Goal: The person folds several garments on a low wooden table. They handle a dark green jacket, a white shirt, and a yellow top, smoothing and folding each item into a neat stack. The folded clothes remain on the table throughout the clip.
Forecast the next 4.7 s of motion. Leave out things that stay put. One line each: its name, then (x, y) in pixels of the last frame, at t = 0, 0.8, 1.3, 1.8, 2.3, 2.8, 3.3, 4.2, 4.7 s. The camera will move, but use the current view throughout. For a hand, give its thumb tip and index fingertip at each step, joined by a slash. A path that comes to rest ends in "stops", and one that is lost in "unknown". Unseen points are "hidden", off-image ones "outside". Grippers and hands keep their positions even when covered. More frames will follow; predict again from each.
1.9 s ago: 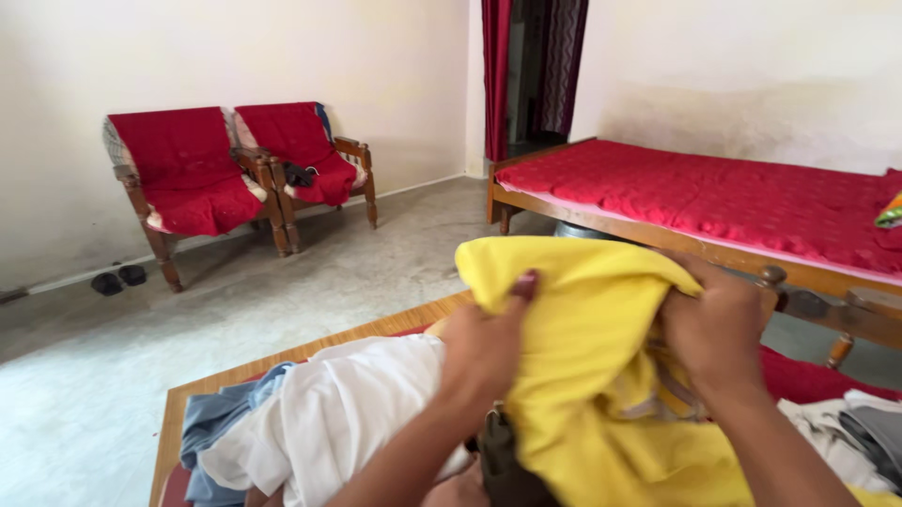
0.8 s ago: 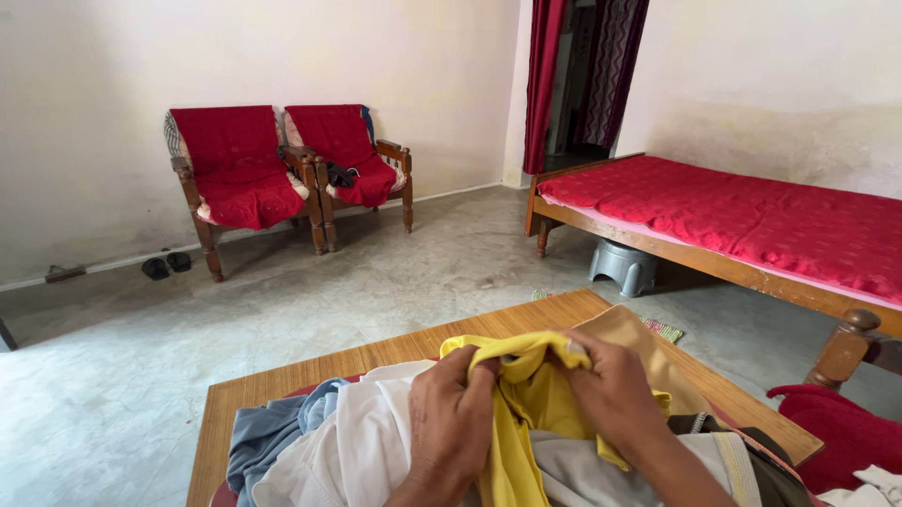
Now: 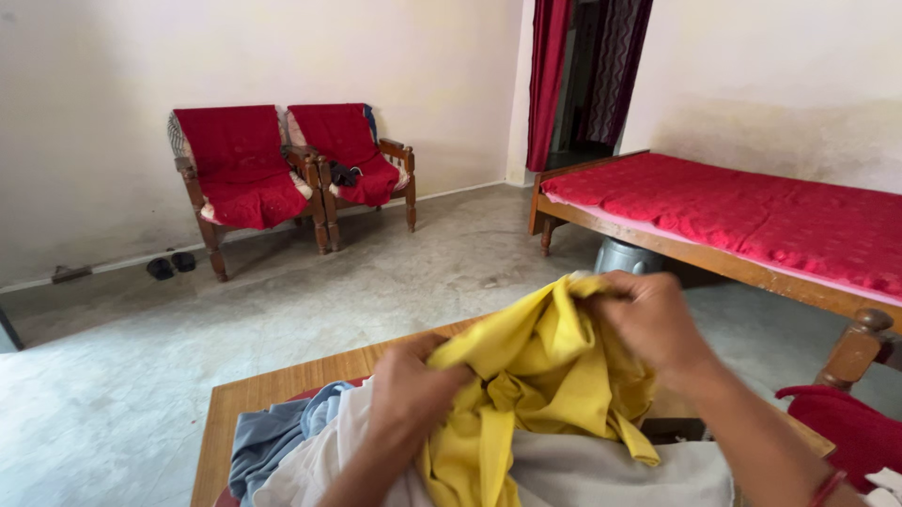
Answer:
yellow T-shirt with grey panel: (536, 387) (541, 399) (508, 416) (537, 391) (474, 304) (505, 393) (481, 365) (532, 365) (544, 380)
left hand: (466, 374)/(459, 347) (461, 334)/(442, 335) (465, 346)/(461, 319) (490, 359)/(515, 336) (462, 208)/(439, 191) (465, 441)/(467, 430) (378, 341)/(383, 334) (354, 386)/(374, 378) (380, 439)/(339, 420)
right hand: (586, 298)/(571, 283) (650, 341)/(630, 316) (533, 392)/(528, 357) (625, 338)/(605, 279) (629, 248)/(623, 215) (639, 405)/(604, 351) (564, 330)/(538, 307) (710, 354)/(681, 346) (495, 476)/(492, 443)

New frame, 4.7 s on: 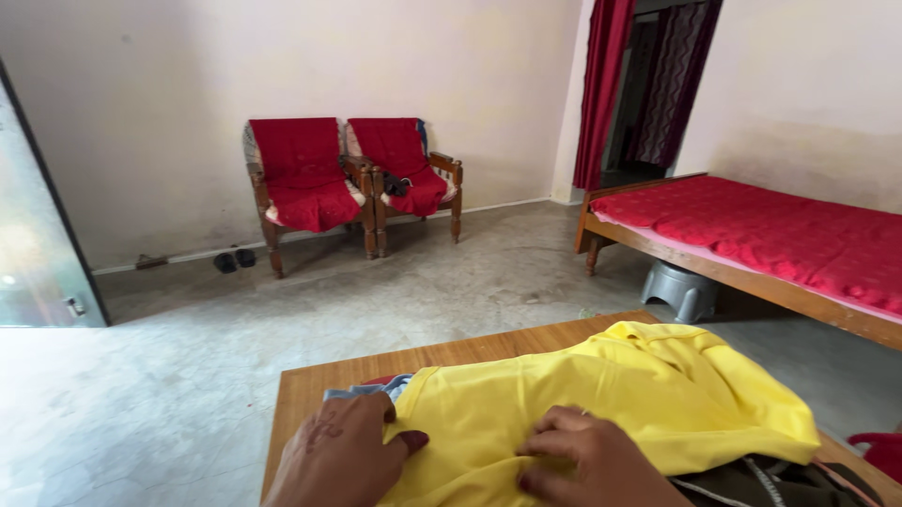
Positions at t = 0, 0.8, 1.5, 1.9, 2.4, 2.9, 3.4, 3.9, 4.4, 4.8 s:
yellow T-shirt with grey panel: (585, 394) (563, 398) (586, 416) (562, 449) (543, 402) (574, 409) (571, 411) (553, 417) (576, 438) (592, 462)
left hand: (425, 437)/(384, 416) outside/(403, 485) (359, 470)/(358, 425) (408, 463)/(368, 432) (418, 342)/(400, 307) (414, 436)/(379, 401) outside/(382, 490) (500, 405)/(465, 379) (612, 395)/(579, 349) (634, 414)/(620, 368)
right hand: (531, 485)/(528, 452) (519, 458)/(510, 447) (487, 410)/(468, 394) (498, 407)/(490, 383) (563, 321)/(552, 282) (453, 470)/(450, 452) (469, 484)/(458, 415) (524, 418)/(531, 374) (626, 353)/(643, 307) (651, 330)/(669, 323)

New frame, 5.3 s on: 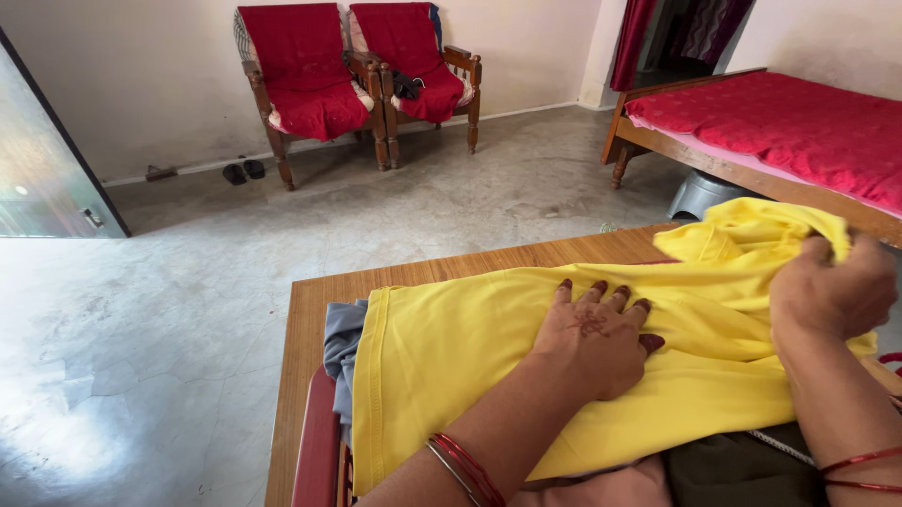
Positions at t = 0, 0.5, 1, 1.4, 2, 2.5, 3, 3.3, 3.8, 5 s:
yellow T-shirt with grey panel: (620, 373) (616, 383) (612, 382) (609, 384) (605, 389) (591, 383) (591, 371) (605, 345) (597, 334) (608, 329)
left hand: (659, 340)/(641, 298) (630, 313)/(614, 280) (669, 321)/(636, 268) (637, 318)/(646, 279) (660, 316)/(655, 310) (631, 270)/(611, 289) (679, 287)/(656, 275) (648, 266)/(639, 260) (668, 297)/(650, 290) (666, 258)/(664, 260)
right hand: (814, 244)/(826, 234) (696, 236)/(696, 216) (730, 222)/(739, 223) (704, 217)/(688, 223) (685, 266)/(689, 249) (719, 275)/(710, 266) (706, 285)/(703, 279) (712, 270)/(702, 257) (722, 254)/(717, 221) (702, 244)/(669, 252)

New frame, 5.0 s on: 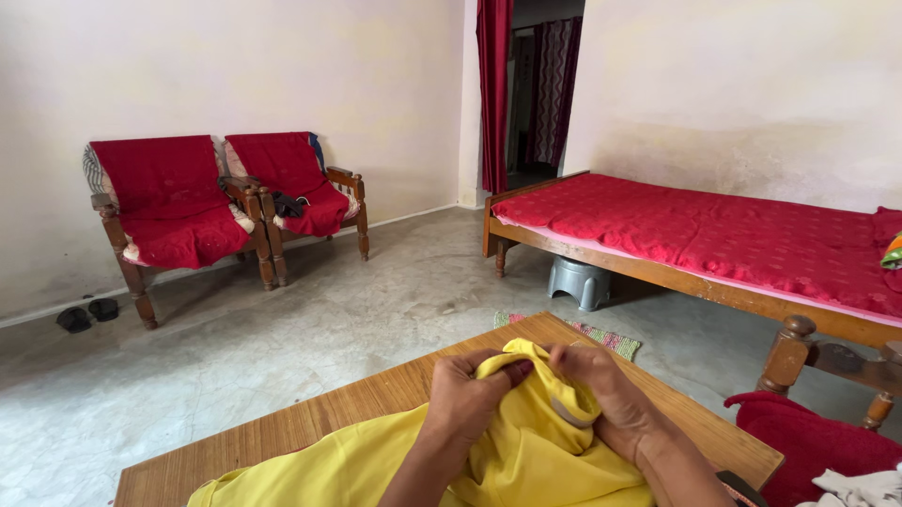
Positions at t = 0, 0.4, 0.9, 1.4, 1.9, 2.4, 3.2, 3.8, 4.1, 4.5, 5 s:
yellow T-shirt with grey panel: (486, 453) (484, 459) (496, 452) (489, 464) (493, 464) (495, 465) (488, 469) (489, 468) (477, 460) (471, 446) (467, 449)
left hand: (526, 369)/(527, 368) (556, 404)/(543, 391) (522, 391)/(507, 382) (523, 422)/(514, 398) (507, 399)/(505, 356) (550, 381)/(504, 336) (530, 419)/(521, 396) (522, 416)/(499, 391) (526, 428)/(527, 400) (512, 422)/(518, 402) (512, 410)/(490, 389)
right hand: (550, 354)/(528, 362) (595, 334)/(593, 314) (626, 310)/(671, 283) (574, 385)/(541, 358) (559, 386)/(541, 365) (547, 369)/(551, 350) (553, 385)/(588, 318) (562, 380)/(570, 348) (560, 363)/(574, 343) (535, 331)/(546, 299) (546, 361)/(573, 354)

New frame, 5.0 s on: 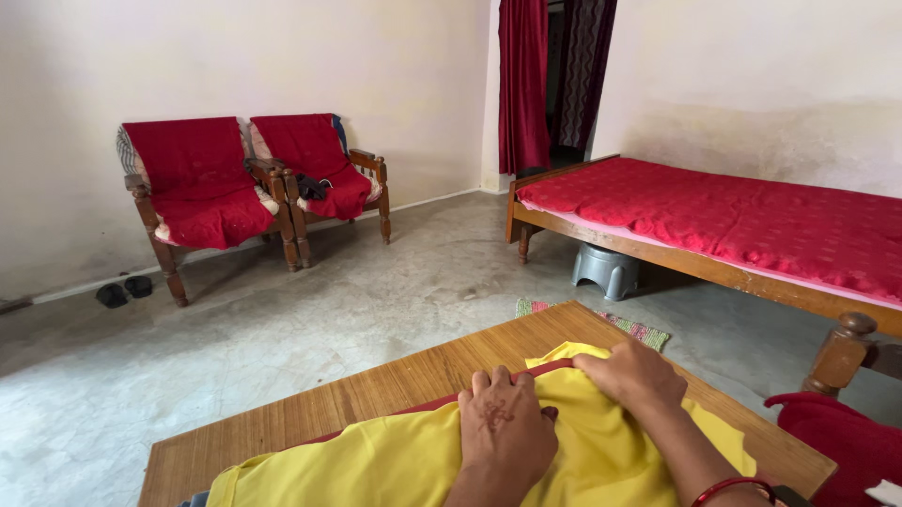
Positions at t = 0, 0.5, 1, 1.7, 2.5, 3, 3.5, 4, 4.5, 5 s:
yellow T-shirt with grey panel: (500, 453) (518, 454) (518, 462) (508, 467) (506, 473) (512, 467) (491, 452) (496, 454) (485, 463) (481, 461)
left hand: (552, 416)/(527, 392) (548, 376)/(544, 383) (546, 373)/(547, 372) (550, 352)/(549, 370) (561, 361)/(494, 322) (548, 383)/(530, 335) (553, 413)/(547, 388) (519, 410)/(514, 329) (544, 361)/(513, 375) (516, 407)/(531, 363)
right hand: (585, 362)/(615, 355) (571, 344)/(588, 352) (608, 321)/(619, 321) (599, 321)/(606, 311) (582, 341)/(572, 326) (577, 366)/(562, 339) (569, 351)/(562, 330) (600, 406)/(582, 358) (570, 425)/(559, 392) (583, 451)/(568, 407)

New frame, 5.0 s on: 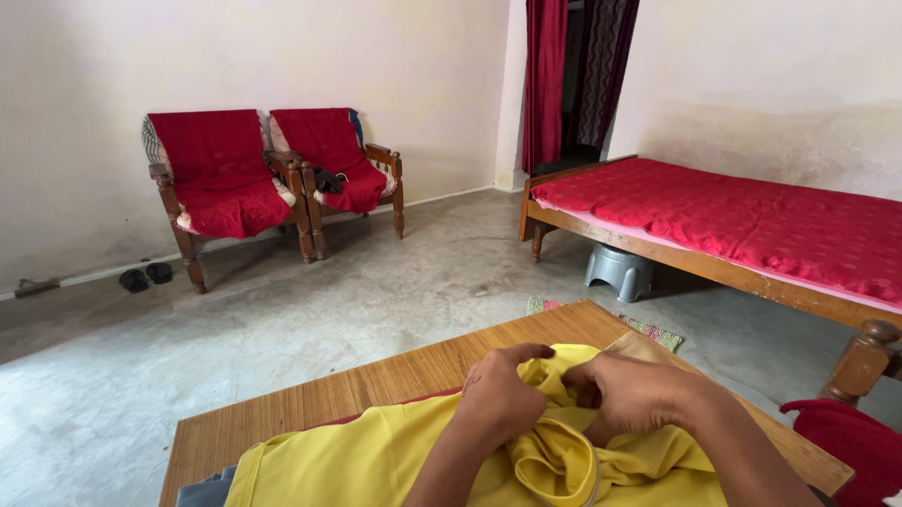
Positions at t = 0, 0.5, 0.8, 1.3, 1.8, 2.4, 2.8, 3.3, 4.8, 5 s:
yellow T-shirt with grey panel: (493, 453) (497, 456) (496, 452) (495, 453) (484, 456) (487, 450) (493, 454) (488, 456) (474, 494) (470, 497)
left hand: (530, 401)/(544, 359) (538, 398)/(508, 353) (512, 378)/(499, 357) (518, 390)/(516, 378) (507, 402)/(490, 381) (510, 377)/(480, 321) (527, 355)/(531, 328) (498, 374)/(488, 343) outside/(525, 431) outside/(527, 431)
right hand: (594, 447)/(579, 403) (571, 376)/(571, 373) (583, 429)/(582, 422) (598, 452)/(584, 450) (515, 390)/(522, 355) (560, 348)/(554, 336) (585, 337)/(567, 327) (585, 321)/(582, 295) (566, 471)/(588, 411) (559, 494)/(564, 428)

